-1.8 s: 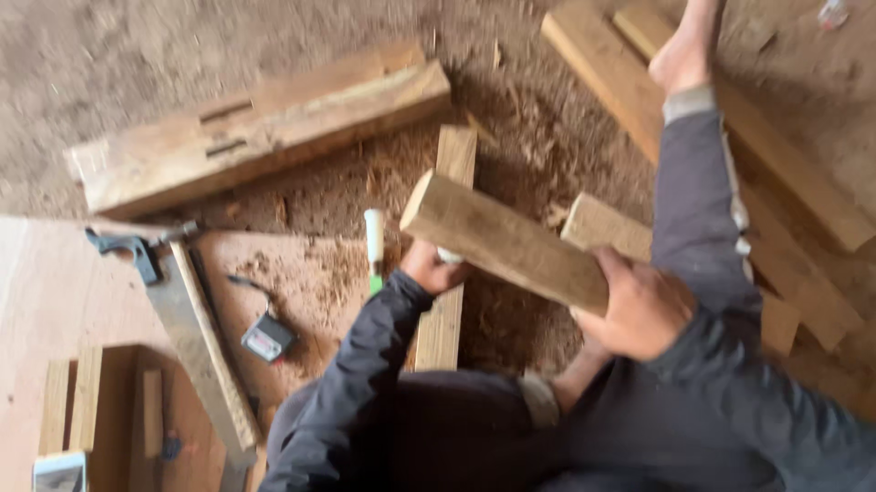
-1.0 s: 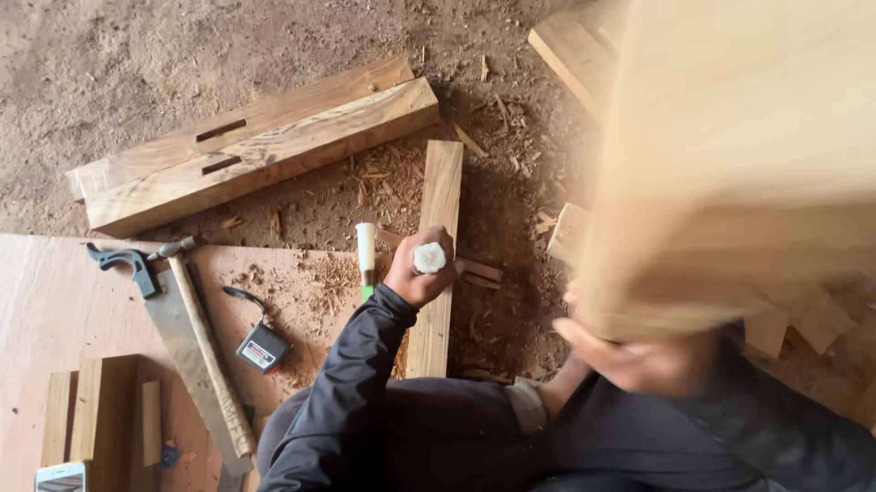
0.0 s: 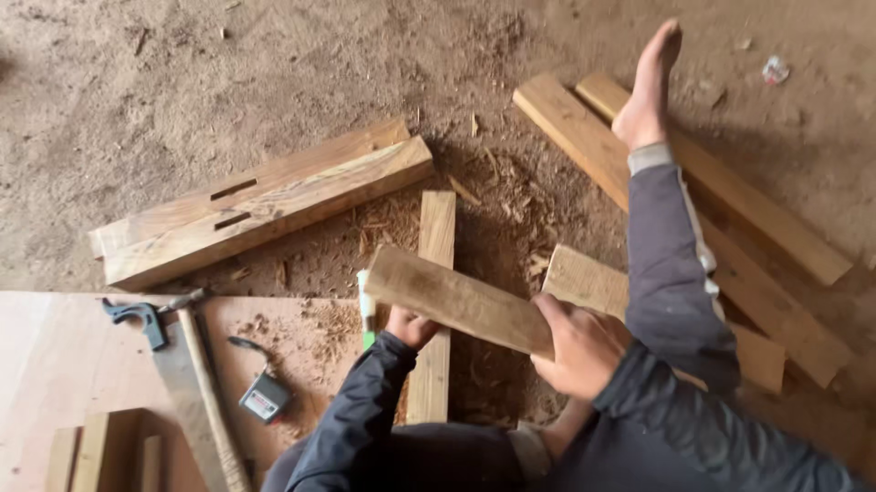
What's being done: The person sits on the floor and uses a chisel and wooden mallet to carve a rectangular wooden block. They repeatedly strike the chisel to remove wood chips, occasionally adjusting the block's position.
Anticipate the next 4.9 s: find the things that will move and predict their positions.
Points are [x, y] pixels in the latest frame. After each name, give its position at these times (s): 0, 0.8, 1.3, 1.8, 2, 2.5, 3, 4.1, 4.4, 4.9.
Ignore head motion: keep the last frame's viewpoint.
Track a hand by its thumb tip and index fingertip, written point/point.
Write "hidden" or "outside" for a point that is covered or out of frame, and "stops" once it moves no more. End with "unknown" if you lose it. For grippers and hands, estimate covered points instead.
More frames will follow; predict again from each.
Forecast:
wooden mallet: [458, 301] [544, 274] [561, 253] [572, 253] [573, 248] [575, 244] [553, 259] [448, 251] [452, 290] [447, 302]
wide chisel with battered white handle: hidden [428, 292] [426, 270] [419, 298] [382, 312] [394, 305] [421, 302] hidden hidden hidden
left hand: [433, 296]/[426, 265] [449, 301]/[443, 296] [448, 269]/[443, 269] [449, 267]/[438, 279] [400, 295]/[399, 304] [413, 281]/[406, 295] [451, 286]/[438, 294] [434, 286]/[437, 278] [432, 284]/[416, 261] [425, 290]/[413, 273]
right hand: [528, 338]/[529, 282] [516, 333]/[536, 292] [525, 314]/[540, 288] [532, 307]/[543, 283] [529, 307]/[541, 285] [529, 307]/[544, 280] [519, 316]/[540, 277] [544, 332]/[545, 288] [526, 328]/[527, 274] [525, 333]/[522, 279]

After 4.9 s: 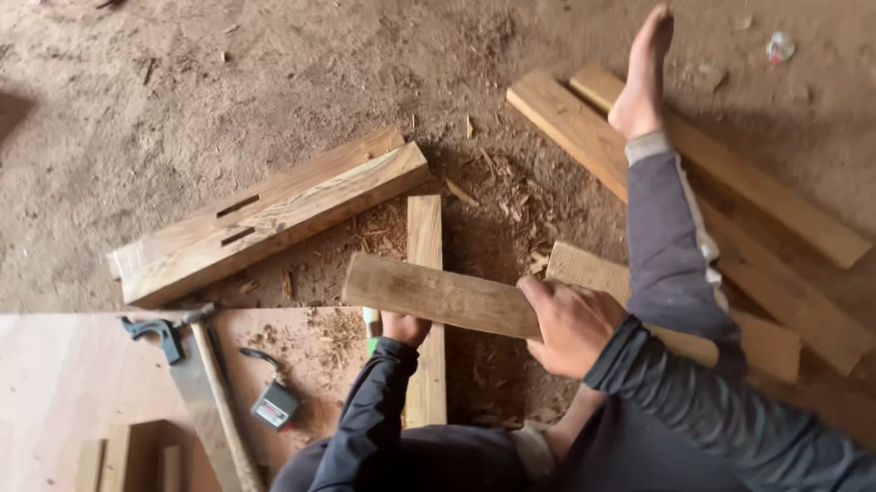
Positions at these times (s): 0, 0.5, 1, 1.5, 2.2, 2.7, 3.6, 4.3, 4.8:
wooden mallet: [445, 297] [442, 293] [438, 280] [558, 266] [550, 264] [544, 262] [536, 256] [492, 232] [455, 272]
wide chisel with battered white handle: hidden hidden [406, 297] [419, 220] [371, 294] [389, 292] [418, 276] [428, 275] [425, 278]
left hand: [428, 284]/[414, 268] [434, 282]/[420, 267] [428, 293]/[410, 268] [435, 217]/[430, 218] [391, 280]/[382, 289] [412, 280]/[399, 288] [446, 266]/[435, 274] [452, 274]/[444, 270] [443, 279]/[432, 272]
right hand: [525, 326]/[521, 271] [519, 325]/[518, 273] [514, 318]/[514, 272] [522, 310]/[533, 277] [518, 309]/[526, 273] [518, 308]/[525, 272] [519, 310]/[534, 265] [540, 328]/[533, 274] [531, 322]/[536, 277]

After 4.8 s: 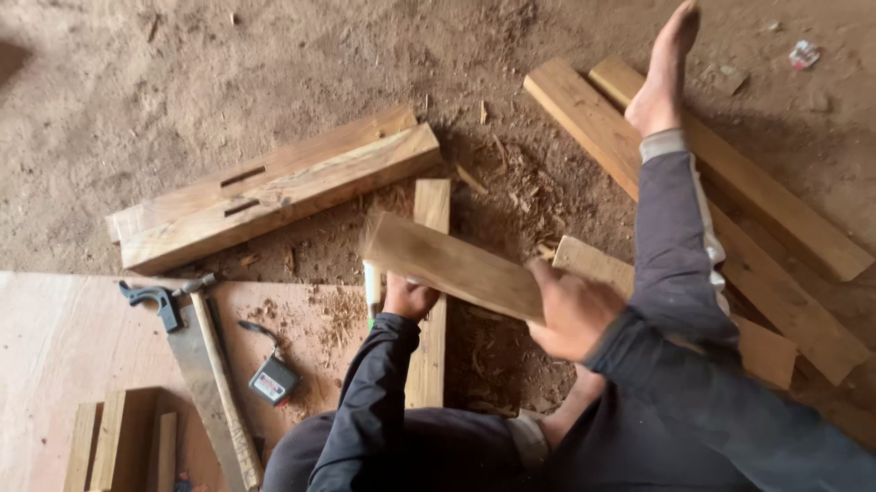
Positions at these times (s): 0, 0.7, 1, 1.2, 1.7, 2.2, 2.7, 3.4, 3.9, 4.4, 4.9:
wooden mallet: [454, 269] [457, 235] [460, 276] [461, 239] [462, 252] [458, 255] [571, 242] [590, 227] [598, 222] [520, 226] [433, 277]
wide chisel with battered white handle: [425, 274] [419, 281] [417, 293] [425, 291] [428, 300] [425, 289] [401, 226] [366, 247] [386, 252] [398, 271] [370, 269]
left hand: [443, 276]/[432, 269] [446, 283]/[436, 279] [446, 283]/[446, 271] [449, 285]/[442, 280] [448, 293]/[443, 289] [450, 306]/[441, 303] [418, 223]/[417, 233] [390, 257]/[385, 266] [421, 261]/[411, 272] [430, 273]/[417, 284] [436, 292]/[429, 274]
right hand: [527, 323]/[535, 279] [538, 324]/[536, 277] [539, 323]/[531, 271] [540, 314]/[546, 266] [535, 325]/[543, 276] [515, 306]/[525, 260] [514, 283]/[523, 259] [518, 274]/[521, 251] [517, 274]/[530, 239] [522, 298]/[526, 254] [514, 318]/[499, 253]

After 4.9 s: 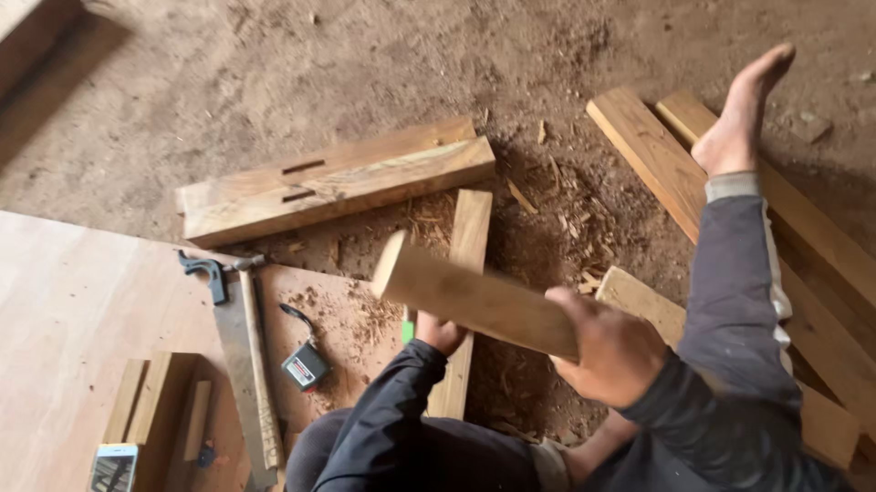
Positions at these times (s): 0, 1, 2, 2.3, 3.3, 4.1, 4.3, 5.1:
wooden mallet: [476, 298] [672, 316] [687, 308] [685, 305] [676, 306] [529, 279] [747, 246] [516, 284]
wide chisel with battered white handle: [413, 285] [374, 270] [377, 295] stops
green chisel with smooth white handle: [408, 325] [408, 325] [404, 259] [409, 253] [435, 269] [457, 272] [458, 266] [448, 274]
left hand: [469, 308]/[464, 289] [381, 289]/[358, 274] [420, 249]/[405, 240] [425, 234]/[422, 238] [468, 261]/[455, 267] [483, 265]/[477, 260] [490, 259]/[472, 264] [474, 265]/[471, 250]
right hand: [555, 352]/[548, 283] [571, 331]/[595, 300] [576, 322]/[602, 293] [575, 322]/[601, 293] [570, 323]/[597, 293] [582, 355]/[598, 284] [634, 364]/[637, 347] [576, 352]/[593, 295]

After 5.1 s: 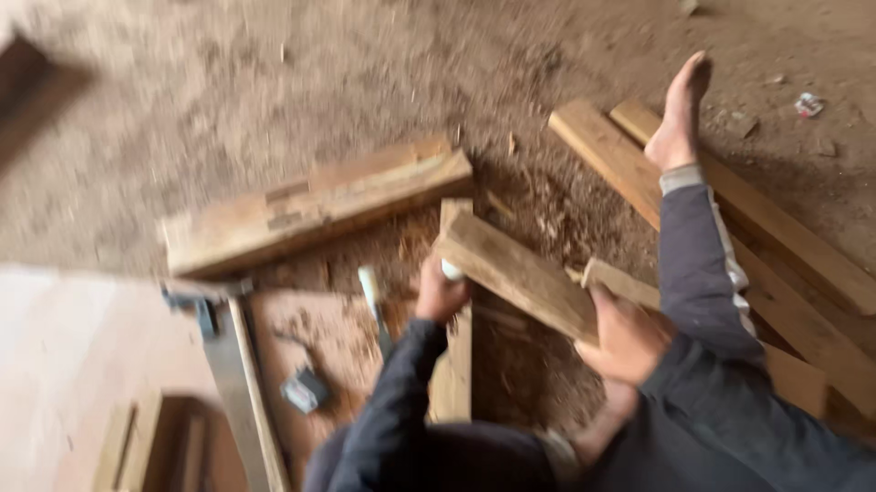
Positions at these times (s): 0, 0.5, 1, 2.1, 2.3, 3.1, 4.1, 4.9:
wooden mallet: [517, 276] [655, 313] [642, 290] [652, 292] [626, 295] [734, 292] [604, 284] [627, 273]
green chisel with smooth white handle: [452, 269] [490, 278] [473, 209] [404, 262] [438, 264] [452, 266] [447, 252] [402, 323]
left hand: [475, 260]/[472, 246] [508, 258]/[497, 264] [495, 199]/[485, 203] [423, 237]/[418, 254] [465, 250]/[454, 264] [477, 257]/[462, 265] [461, 252]/[448, 248] [432, 306]/[419, 320]
right hand: [579, 337]/[590, 282] [565, 321]/[576, 295] [561, 316]/[580, 285] [558, 319]/[576, 285] [544, 325]/[557, 291] [608, 347]/[633, 277] [550, 339]/[565, 298] [556, 322]/[565, 293]

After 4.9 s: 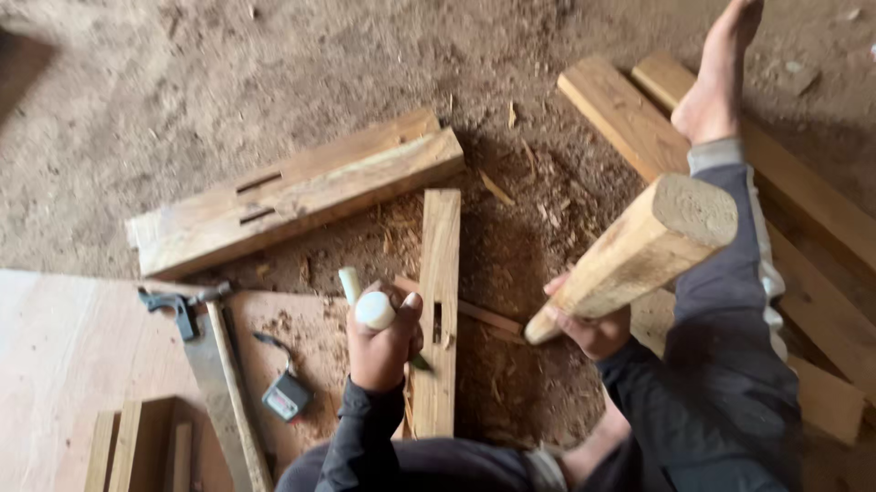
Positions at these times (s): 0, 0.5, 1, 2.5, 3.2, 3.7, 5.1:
wooden mallet: [637, 253] [652, 241] [651, 238] [534, 256] [687, 273] [666, 275] [693, 253]
green chisel with smooth white handle: [383, 320] [394, 299] [403, 286] [458, 333] [363, 303] [374, 267] [411, 297]
left hand: [416, 300]/[401, 316] [414, 271]/[409, 283] [439, 269]/[423, 280] [473, 296]/[462, 303] [383, 283]/[375, 283] [397, 263]/[379, 259] [446, 291]/[428, 300]
right hand: [556, 308]/[566, 277] [559, 299]/[569, 274] [562, 297]/[567, 276] [563, 340]/[586, 285] [579, 317]/[598, 280] [586, 309]/[606, 265] [601, 317]/[645, 239]

